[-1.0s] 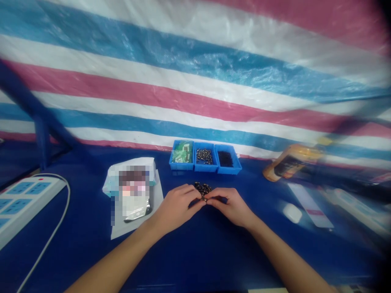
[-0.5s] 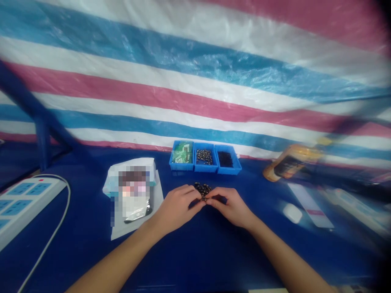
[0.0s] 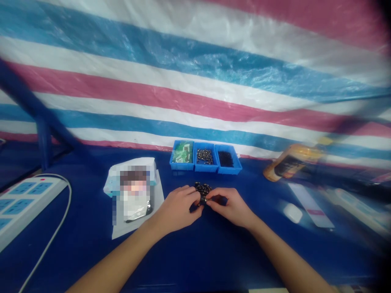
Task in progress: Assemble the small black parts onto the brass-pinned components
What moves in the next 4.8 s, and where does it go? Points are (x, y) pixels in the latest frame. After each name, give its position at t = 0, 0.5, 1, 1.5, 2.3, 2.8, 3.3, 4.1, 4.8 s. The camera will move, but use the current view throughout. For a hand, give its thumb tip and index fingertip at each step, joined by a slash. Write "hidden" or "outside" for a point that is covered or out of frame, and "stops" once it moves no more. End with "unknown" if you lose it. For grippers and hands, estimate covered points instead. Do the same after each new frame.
left hand: (200, 206)/(195, 208) (200, 209)/(195, 210) (200, 208)/(195, 211) (201, 204)/(200, 204) (202, 203)/(204, 202) (202, 204)/(204, 204) (200, 204)/(202, 205) stops
right hand: (209, 204)/(206, 201) (208, 205)/(204, 203) (208, 206)/(204, 205) (210, 204)/(206, 203) (209, 206)/(206, 204) (208, 206)/(205, 204) (208, 205)/(205, 202) (207, 206)/(204, 207) (208, 208)/(206, 210)

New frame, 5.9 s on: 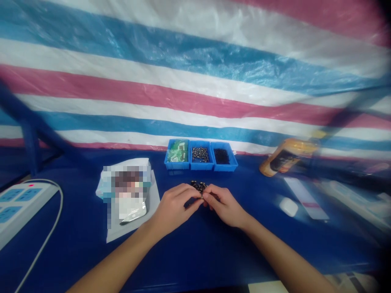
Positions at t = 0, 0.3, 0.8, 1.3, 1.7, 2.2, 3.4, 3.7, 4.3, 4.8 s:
small black brass-pinned component: (202, 196) (213, 180) hidden hidden hidden hidden hidden hidden hidden hidden
small black brass-pinned component: hidden hidden hidden hidden hidden (212, 180) (215, 178) (216, 178) (195, 189) (196, 190)
left hand: (200, 200)/(200, 200) (192, 192)/(192, 196) (191, 207)/(192, 206) (193, 205)/(191, 209) (195, 203)/(193, 207) (195, 201)/(195, 204) (196, 203)/(196, 206) (196, 203)/(195, 206) (192, 192)/(193, 191) (193, 193)/(193, 191)
right hand: (204, 195)/(206, 205) (215, 178)/(211, 186) (211, 188)/(207, 181) (214, 181)/(204, 175) (211, 178)/(210, 171) (214, 181)/(213, 179) (217, 173)/(222, 188) (217, 169)/(218, 179) (203, 191)/(194, 188) (202, 194)/(194, 191)

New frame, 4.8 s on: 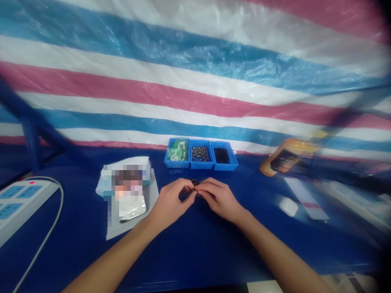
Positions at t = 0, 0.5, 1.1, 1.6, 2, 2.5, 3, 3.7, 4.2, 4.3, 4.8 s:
left hand: (193, 192)/(193, 190) (192, 190)/(190, 193) (174, 178)/(165, 185) (179, 180)/(171, 187) (176, 178)/(169, 183) (184, 184)/(179, 187) (190, 190)/(189, 192) (194, 200)/(200, 192) stops
right hand: (202, 193)/(194, 190) (210, 176)/(209, 168) (211, 194)/(209, 187) (215, 191)/(212, 191) (215, 187)/(211, 187) (215, 183)/(221, 191) (214, 179)/(212, 172) (209, 191)/(205, 186) (209, 190)/(208, 190) stops

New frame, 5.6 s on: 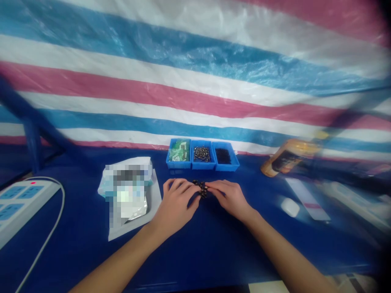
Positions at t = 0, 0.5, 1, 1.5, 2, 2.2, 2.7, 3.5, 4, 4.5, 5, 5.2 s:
small black brass-pinned component: hidden hidden hidden (210, 186) (213, 184) (215, 181) (217, 179) (221, 186) hidden hidden hidden hidden
left hand: (197, 195)/(201, 192) (200, 199)/(202, 196) (200, 201)/(202, 196) (199, 201)/(202, 198) (198, 199)/(202, 197) (199, 199)/(202, 198) (199, 199)/(202, 198) (199, 199)/(202, 198) (199, 200)/(202, 198) (174, 177)/(165, 180) (188, 186)/(184, 186) (188, 187)/(185, 187)
right hand: (211, 190)/(204, 186) (217, 180)/(224, 193) (214, 185)/(209, 179) (214, 188)/(211, 187) (214, 186)/(217, 183) (218, 183)/(218, 180) (217, 180)/(213, 180) (217, 177)/(225, 189) (209, 186)/(208, 183) (208, 192)/(203, 189) (209, 187)/(205, 187) (208, 189)/(204, 187)

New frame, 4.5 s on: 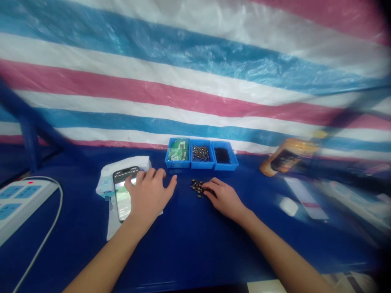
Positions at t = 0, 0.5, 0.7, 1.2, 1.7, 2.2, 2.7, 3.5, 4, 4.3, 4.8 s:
small black brass-pinned component: hidden (205, 187) (204, 188) (224, 180) hidden hidden hidden hidden hidden hidden hidden
left hand: (173, 177)/(164, 180) (187, 185)/(183, 185) (187, 187)/(184, 186) (188, 187)/(185, 187) (191, 191)/(189, 189) (196, 200)/(196, 195) (196, 202)/(196, 195) (192, 167)/(187, 167) (182, 155)/(187, 155) (186, 156)/(187, 153) (185, 158)/(186, 158)
right hand: (207, 192)/(202, 188) (208, 187)/(204, 186) (207, 189)/(203, 187) (224, 169)/(228, 185) (211, 181)/(210, 175) (209, 191)/(206, 190) (212, 189)/(209, 191) (212, 188)/(209, 189) (212, 188)/(208, 189) (212, 188)/(208, 189) (213, 187)/(206, 186)

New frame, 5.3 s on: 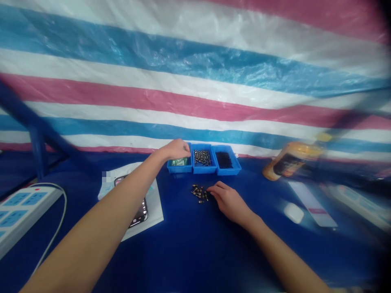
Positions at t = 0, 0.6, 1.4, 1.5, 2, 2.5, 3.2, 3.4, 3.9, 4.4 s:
small black brass-pinned component: hidden (219, 179) (220, 179) (215, 185) (210, 189) (216, 186) hidden hidden hidden hidden
left hand: (191, 156)/(190, 157) (198, 172)/(192, 167) (204, 189)/(204, 183) (209, 194)/(209, 185) (208, 193)/(210, 191) (206, 194)/(207, 189) (196, 188)/(199, 183) (200, 193)/(200, 190) (204, 196)/(203, 187) (204, 197)/(204, 187)
right hand: (214, 193)/(207, 192) (223, 180)/(219, 180) (224, 178)/(221, 180) (217, 183)/(216, 187) (211, 190)/(209, 191) (217, 187)/(215, 187) (208, 195)/(207, 189) (209, 198)/(205, 194) stops

